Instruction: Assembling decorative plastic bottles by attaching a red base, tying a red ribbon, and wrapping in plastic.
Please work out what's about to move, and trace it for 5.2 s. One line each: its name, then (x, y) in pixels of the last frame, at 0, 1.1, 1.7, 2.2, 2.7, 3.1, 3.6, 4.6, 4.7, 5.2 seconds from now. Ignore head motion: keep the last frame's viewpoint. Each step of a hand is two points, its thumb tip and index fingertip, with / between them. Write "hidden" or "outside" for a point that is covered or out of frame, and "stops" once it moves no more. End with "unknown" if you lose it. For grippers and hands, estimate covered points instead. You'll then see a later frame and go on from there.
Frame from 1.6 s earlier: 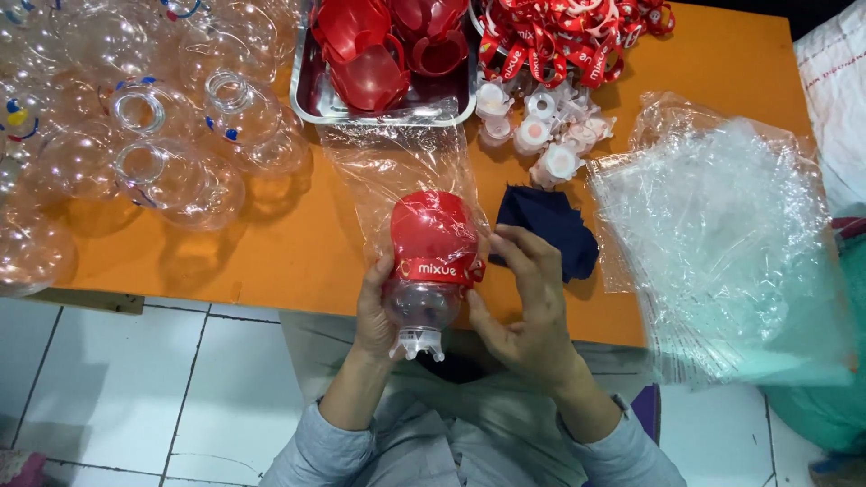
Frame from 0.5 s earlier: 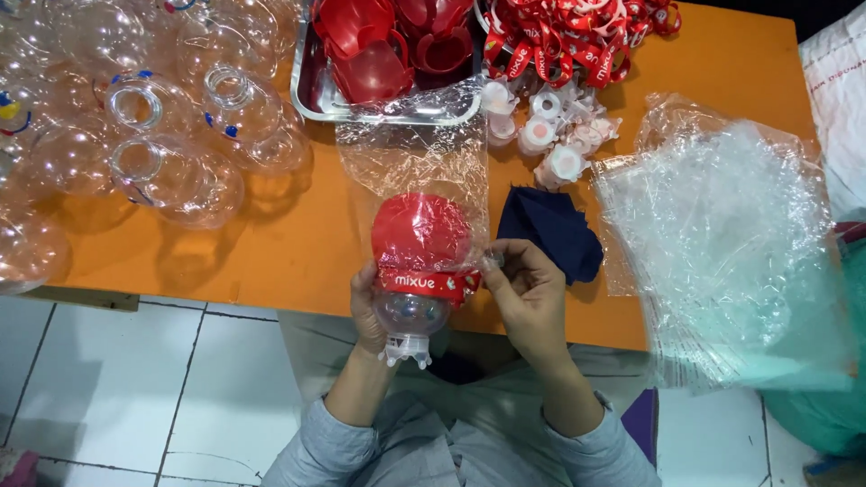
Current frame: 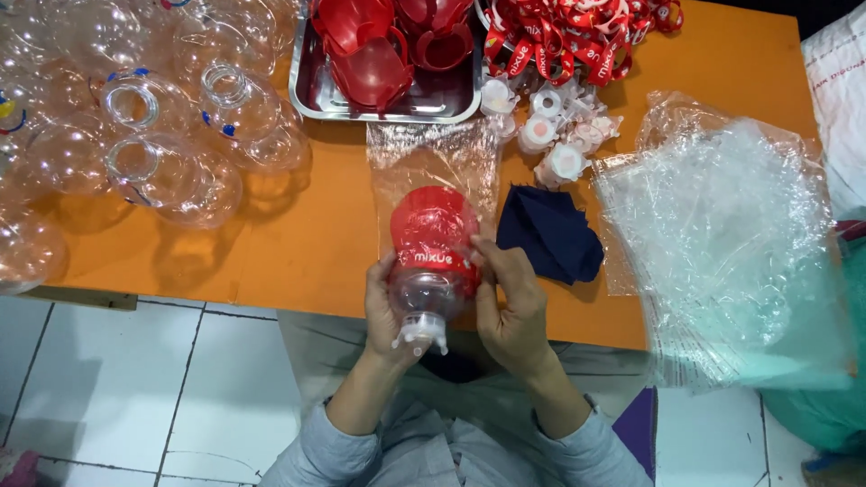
clear bottle with red base and ribbon: (430, 268) (431, 204) (422, 207) (395, 218) (392, 196) (421, 198) (425, 176) stops
clear plastic wrapping bag: (433, 196) (435, 198) (426, 199) (395, 207) (392, 187) (416, 178) (426, 174) (436, 180) (435, 176) (432, 192)
left hand: (396, 248)/(424, 242) (350, 187)/(361, 153) (348, 182)/(369, 147) (349, 177)/(370, 134) (415, 207)/(381, 225) (389, 185)/(407, 220) (341, 176)/(320, 119) (382, 188)/(386, 192) (361, 175)/(357, 191) (388, 165)/(405, 161)
right hand: (487, 269)/(475, 238) (505, 163)/(498, 159) (484, 161)/(492, 119) (424, 241)/(391, 188) (443, 205)/(427, 174) (441, 196)/(432, 165) (416, 152)/(408, 110) (490, 140)/(485, 156) (505, 127)/(493, 148) (504, 150)/(494, 179)

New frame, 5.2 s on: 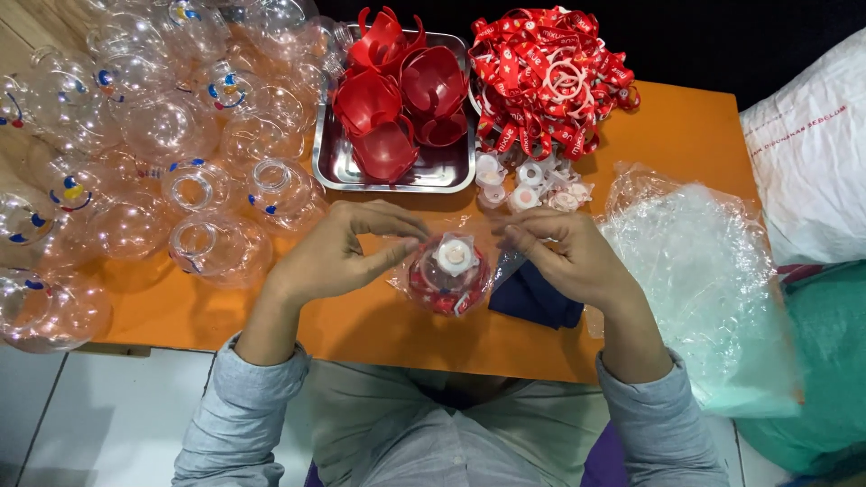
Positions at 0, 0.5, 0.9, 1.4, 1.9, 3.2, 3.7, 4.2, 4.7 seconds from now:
clear bottle with red base and ribbon: (449, 271) (449, 271) (449, 271) (449, 271) (449, 271) (526, 274) outside outside outside
clear plastic wrapping bag: (449, 264) (454, 257) (452, 257) (452, 254) (450, 251) (503, 269) outside outside outside
left hand: (417, 246)/(429, 241) (412, 234)/(421, 230) (414, 228)/(421, 236) (402, 213)/(397, 192) (413, 245)/(421, 217) (458, 245)/(475, 252) (799, 67)/(802, 73) (793, 42)/(795, 48) (774, 42)/(777, 46)
right hand: (504, 231)/(497, 251) (502, 227)/(498, 235) (484, 223)/(497, 230) (506, 206)/(508, 197) (478, 259)/(482, 222) (462, 300)/(516, 242) (775, 141)/outside (788, 90)/(834, 58) (763, 83)/(822, 48)

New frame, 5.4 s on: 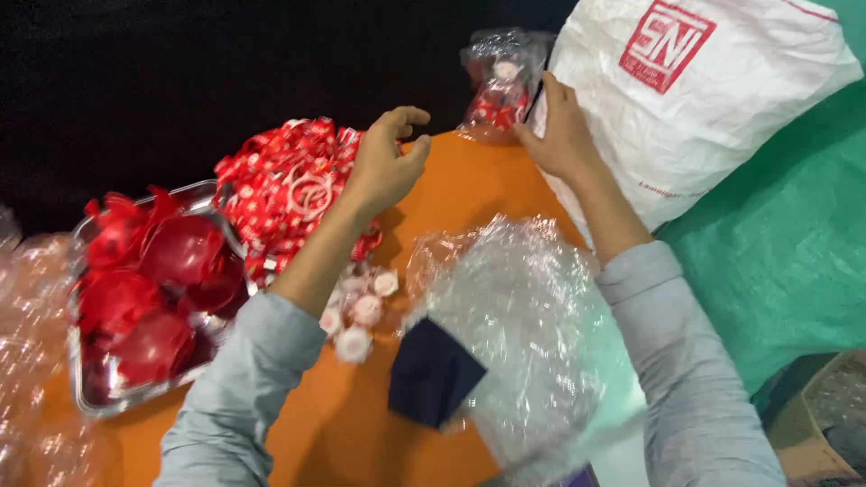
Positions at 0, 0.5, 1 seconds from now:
left hand: (423, 138)/(426, 118) outside outside
right hand: (513, 125)/(544, 73) (410, 360)/(404, 307) outside

